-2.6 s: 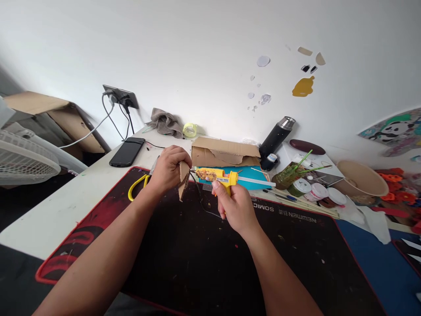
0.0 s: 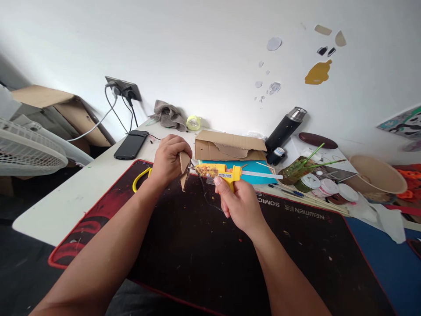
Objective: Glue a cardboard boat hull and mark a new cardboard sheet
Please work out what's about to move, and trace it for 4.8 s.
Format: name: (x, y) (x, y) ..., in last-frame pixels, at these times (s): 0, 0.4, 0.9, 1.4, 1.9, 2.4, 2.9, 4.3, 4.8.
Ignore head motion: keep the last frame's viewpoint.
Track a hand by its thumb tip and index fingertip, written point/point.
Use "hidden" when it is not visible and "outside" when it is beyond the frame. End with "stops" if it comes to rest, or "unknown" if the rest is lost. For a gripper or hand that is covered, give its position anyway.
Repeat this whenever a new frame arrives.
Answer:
cardboard boat hull: (184, 169) (184, 169) (183, 168) (183, 167) (182, 166) (182, 165) (181, 165) (181, 161) (195, 156)
yellow hot glue gun: (221, 173) (221, 174) (220, 174) (219, 175) (219, 175) (218, 175) (218, 176) (216, 176) (250, 161)
left hand: (191, 152)/(191, 160) (189, 152)/(190, 160) (189, 152)/(189, 159) (186, 152)/(189, 158) (185, 151)/(188, 158) (183, 150)/(187, 157) (183, 150)/(186, 156) (178, 150)/(185, 152) (192, 149)/(192, 153)
right hand: (214, 175)/(219, 200) (214, 176)/(219, 201) (213, 176)/(220, 203) (213, 178)/(219, 202) (213, 178)/(220, 203) (212, 178)/(220, 203) (212, 179)/(219, 202) (211, 179)/(215, 200) (246, 159)/(233, 171)

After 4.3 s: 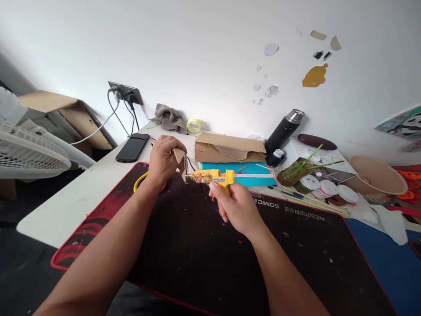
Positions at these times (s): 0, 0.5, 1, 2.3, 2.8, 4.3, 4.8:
cardboard boat hull: (181, 163) (195, 159) (192, 176) (209, 181) (210, 182) stops
yellow hot glue gun: (214, 178) (247, 163) (250, 162) (233, 168) (235, 168) (239, 167) (240, 166)
left hand: (177, 152)/(185, 154) (192, 152)/(191, 155) (204, 157)/(198, 168) (206, 164)/(204, 170) (208, 164)/(201, 172) (209, 166)/(199, 174) (210, 167)/(199, 176)
right hand: (210, 181)/(214, 202) (244, 161)/(231, 173) (244, 162)/(232, 172) (224, 172)/(225, 190) (227, 171)/(231, 192) (230, 171)/(236, 191) (230, 170)/(230, 187)

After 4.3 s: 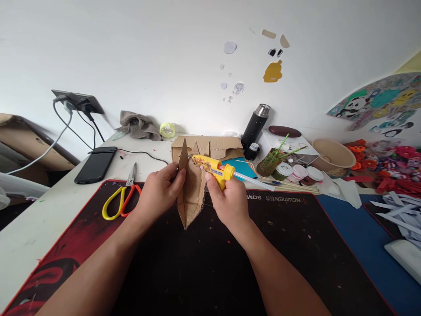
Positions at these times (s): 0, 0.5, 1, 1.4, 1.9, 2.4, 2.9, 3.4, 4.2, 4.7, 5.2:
yellow hot glue gun: (215, 168) (217, 167) (219, 166) (221, 165) (222, 165) (224, 164) (225, 163) (227, 163) (215, 167) stops
left hand: (185, 171)/(176, 182) (186, 172)/(177, 184) (188, 172)/(179, 184) (189, 173)/(181, 184) (191, 174)/(183, 185) (192, 175)/(181, 187) (193, 176)/(186, 186) (194, 176)/(187, 187) (184, 169)/(178, 179) (180, 170)/(171, 182) (182, 171)/(171, 184)
right hand: (207, 174)/(216, 193) (207, 172)/(210, 190) (209, 171)/(215, 193) (210, 171)/(213, 189) (211, 170)/(215, 191) (213, 169)/(219, 191) (215, 168)/(218, 189) (216, 167)/(217, 186) (207, 174)/(219, 195) stops

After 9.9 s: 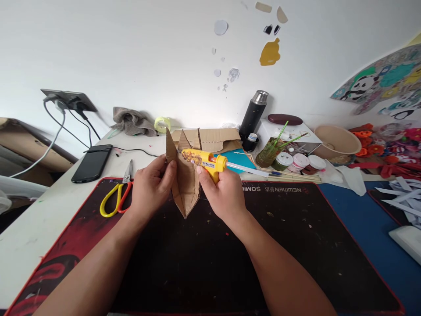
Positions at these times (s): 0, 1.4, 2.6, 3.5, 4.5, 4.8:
cardboard boat hull: (185, 178) (187, 181) (171, 168) (192, 192) (192, 202) (192, 204)
yellow hot glue gun: (207, 161) (210, 159) (193, 207) (209, 202) stops
left hand: (174, 164)/(166, 177) (178, 167)/(168, 180) (157, 153)/(162, 158) (188, 174)/(189, 170) stops
right hand: (197, 167)/(202, 182) (200, 164)/(209, 185) (177, 182)/(189, 204) (203, 163)/(204, 167) (200, 168)/(201, 173) (200, 169)/(201, 175)

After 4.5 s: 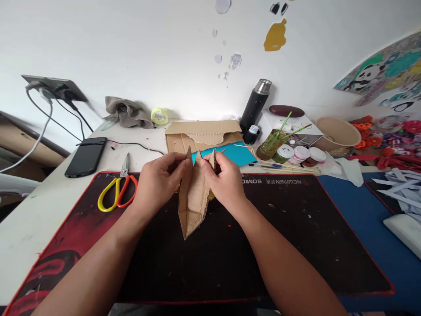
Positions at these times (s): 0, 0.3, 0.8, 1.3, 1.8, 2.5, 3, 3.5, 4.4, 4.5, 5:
cardboard boat hull: (195, 195) (194, 197) (193, 203) (195, 205) (196, 205) (196, 204) (196, 205) stops
left hand: (189, 162)/(189, 162) (190, 164)/(191, 161) (191, 165)/(193, 162) (193, 167)/(195, 165) (193, 166)/(195, 164) (193, 166)/(195, 167) (194, 167)/(196, 166) (193, 168)/(195, 158) (196, 170)/(199, 161) stops
right hand: (202, 161)/(203, 166) (202, 162)/(203, 168) (202, 163)/(206, 171) stops

